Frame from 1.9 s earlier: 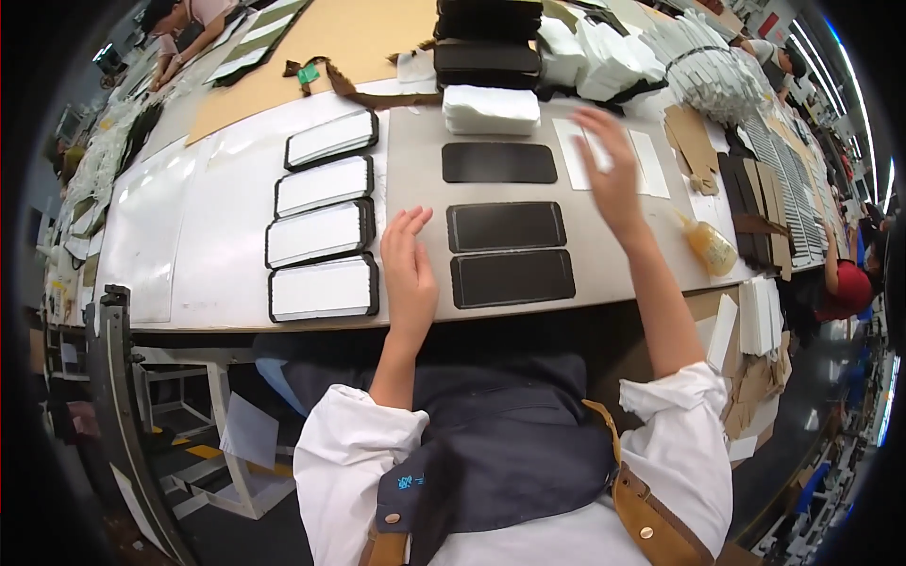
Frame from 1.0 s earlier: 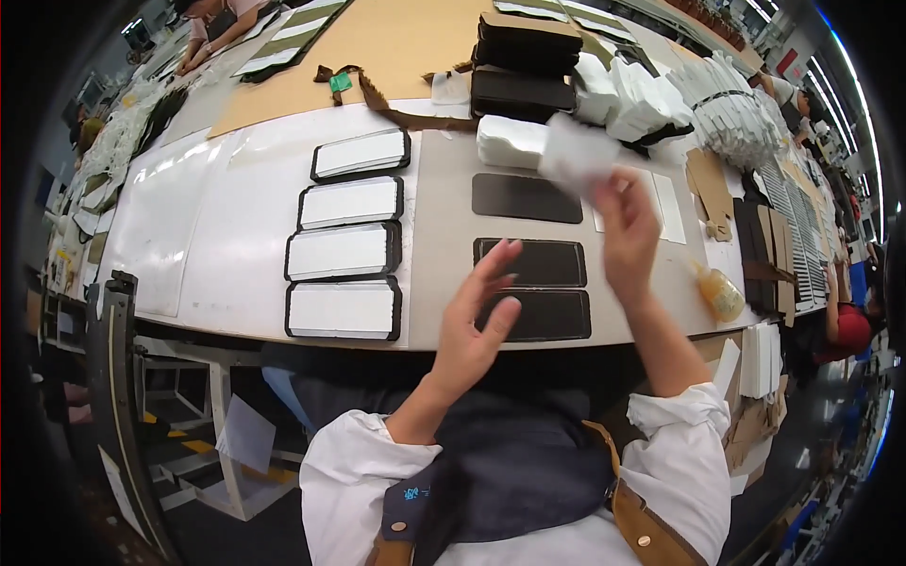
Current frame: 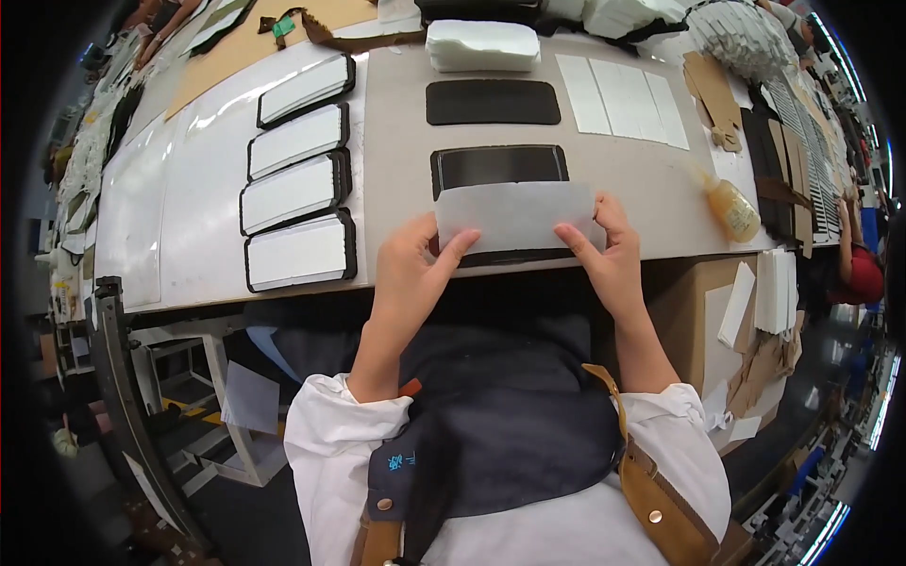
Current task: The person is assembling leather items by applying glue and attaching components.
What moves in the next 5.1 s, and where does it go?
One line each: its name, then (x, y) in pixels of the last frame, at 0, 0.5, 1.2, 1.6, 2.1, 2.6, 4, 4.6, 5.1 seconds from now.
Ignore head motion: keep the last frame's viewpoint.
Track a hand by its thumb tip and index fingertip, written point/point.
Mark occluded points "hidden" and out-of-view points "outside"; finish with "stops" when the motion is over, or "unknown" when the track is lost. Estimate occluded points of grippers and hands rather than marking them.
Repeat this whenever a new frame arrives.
translucent white lining sheet: hidden hidden hidden hidden hidden hidden (467, 26) (507, 122) (505, 161)
left hand: (474, 232)/(447, 245) (467, 250)/(438, 248) (465, 247)/(439, 238) (455, 238)/(437, 237) (444, 229)/(424, 199) (488, 278)/(445, 205) (471, 182)/(458, 133) (476, 130)/(505, 139) (456, 182)/(433, 187)
right hand: (557, 227)/(565, 214) (547, 245)/(576, 232) (548, 240)/(574, 231) (562, 230)/(577, 231) (566, 226)/(586, 196) (550, 275)/(579, 194) (535, 69)/(533, 61) (584, 153)/(544, 144) (542, 186)/(565, 174)

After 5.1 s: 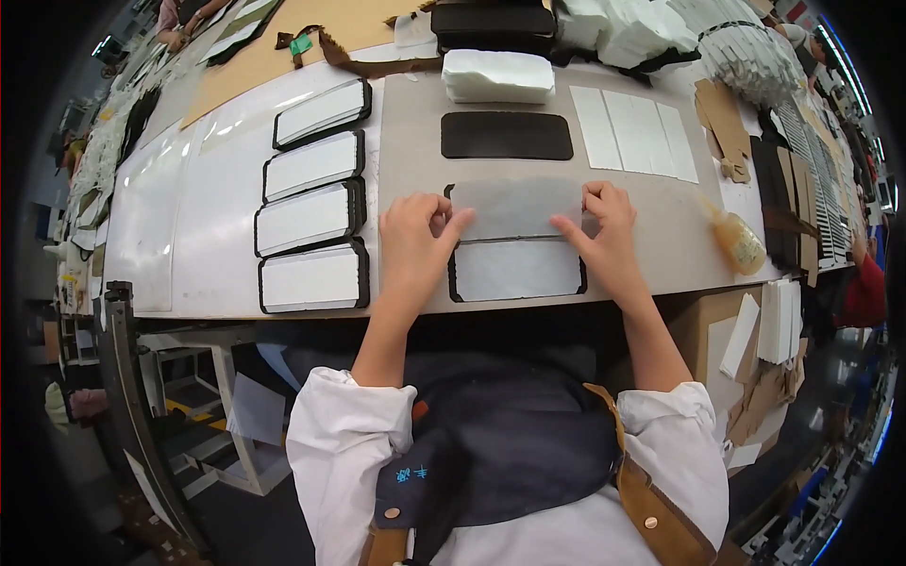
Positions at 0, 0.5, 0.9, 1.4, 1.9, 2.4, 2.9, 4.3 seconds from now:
translucent white lining sheet: (518, 208) (515, 209) (515, 210) (514, 210) (506, 231) stops
white card strip: (595, 129) (595, 129) (595, 129) (595, 129) (595, 129) (595, 129) (595, 126) (505, 172)
left hand: (469, 216)/(447, 220) (469, 217)/(448, 222) (472, 217)/(447, 222) (468, 217)/(445, 201) (507, 234)/(504, 194) (508, 259)/(466, 192) (550, 249)/(516, 190) (464, 188)/(459, 191)
right hand: (553, 222)/(576, 210) (550, 225)/(574, 213) (550, 225)/(573, 215) (566, 218)/(581, 215) (546, 234)/(553, 181) (548, 257)/(563, 186) (618, 165)/(607, 151) (530, 208)/(532, 140)

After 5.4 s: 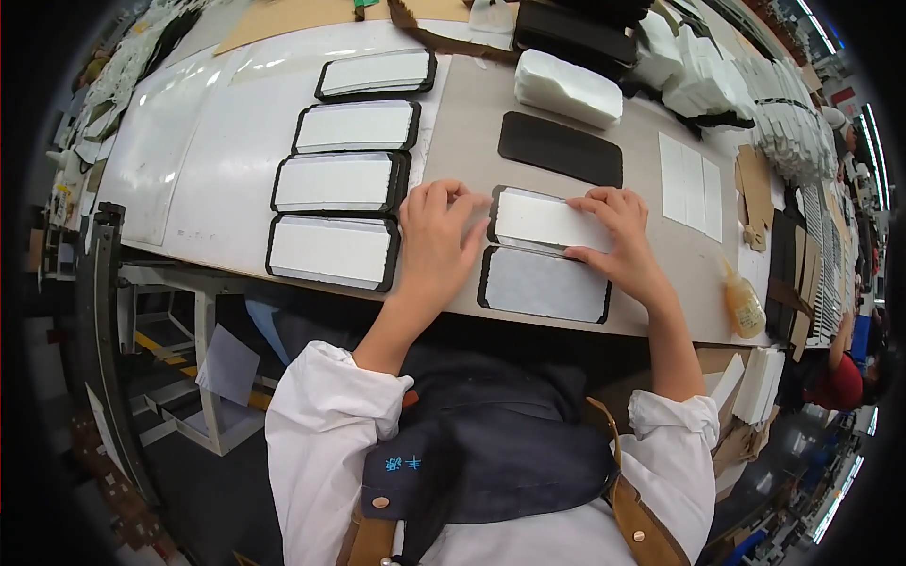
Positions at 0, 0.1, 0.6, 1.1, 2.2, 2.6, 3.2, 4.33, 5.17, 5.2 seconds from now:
white card strip: (549, 221) (549, 221) (549, 221) (557, 222) (567, 225) (560, 229) stops
white card strip: (675, 178) (675, 178) (675, 178) (675, 178) (675, 178) (675, 178) (676, 171) (605, 224) (547, 157) (551, 160)
white card strip: (695, 188) (695, 188) (695, 188) (695, 188) (695, 188) (695, 188) (695, 188) (695, 188) (671, 239) (673, 235)
left hand: (481, 225)/(485, 202) (479, 221)/(485, 200) (485, 221)/(492, 200) (496, 228)/(492, 201) (496, 223)/(495, 193) (541, 278)/(522, 198) (596, 304)/(597, 236) (579, 229)/(594, 197) (525, 200)/(516, 185) (527, 204)/(518, 190)
right hand: (569, 253)/(576, 205) (569, 252)/(576, 205) (570, 254)/(575, 205) (577, 252)/(581, 202) (585, 238)/(593, 200) (555, 301)/(579, 215) (682, 220)/(671, 184) (652, 266)/(659, 253) (706, 262)/(697, 225) (702, 260)/(694, 221)

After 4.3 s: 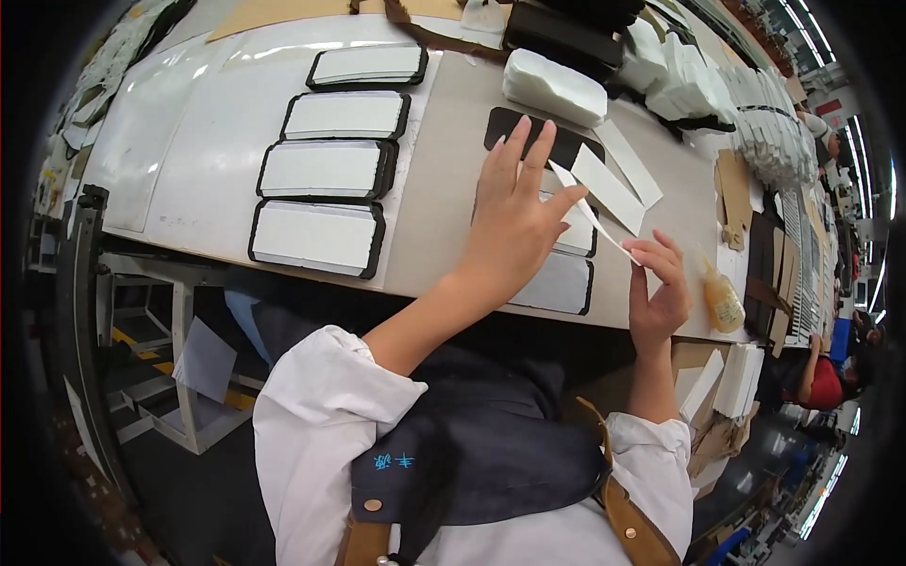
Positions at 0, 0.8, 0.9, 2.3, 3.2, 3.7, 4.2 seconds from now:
white card strip: (590, 214) (537, 145) (540, 147) (526, 272) (526, 272) (530, 274) (534, 276)
white card strip: (609, 188) (652, 235) stops
left hand: (563, 222)/(579, 190) (512, 189)/(504, 174) (514, 193)/(506, 179) (456, 273)/(462, 249) (452, 265)/(463, 248) (466, 278)/(473, 255) (461, 278)/(466, 256)
right hand: (634, 259)/(641, 244) (686, 259)/(677, 223) (682, 257)/(674, 218) (555, 302)/(558, 254) (553, 303)/(558, 256) (559, 299)/(562, 253) (583, 275)/(577, 249)

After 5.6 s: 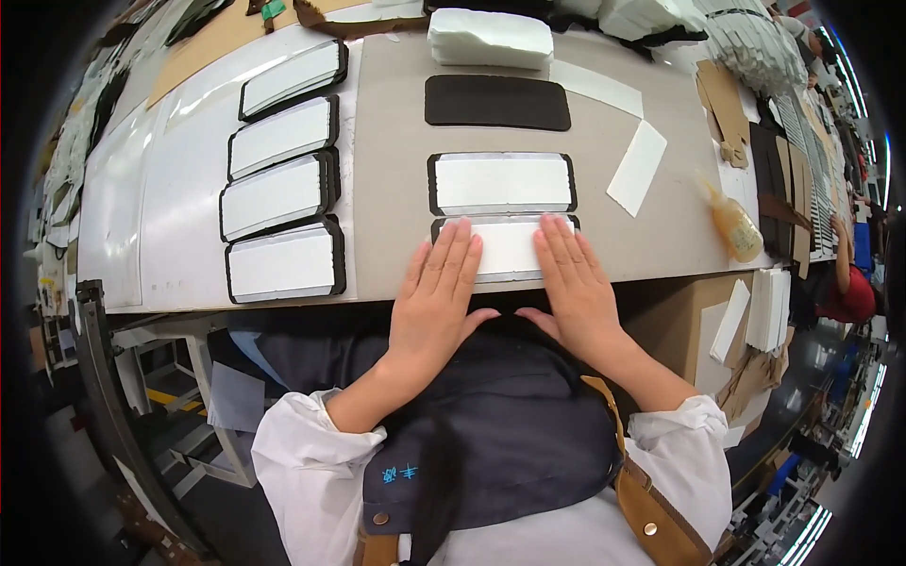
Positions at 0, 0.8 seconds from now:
left hand: (491, 316)/(478, 234) (454, 215)/(437, 201)
right hand: (526, 314)/(537, 234) (554, 153)/(560, 146)

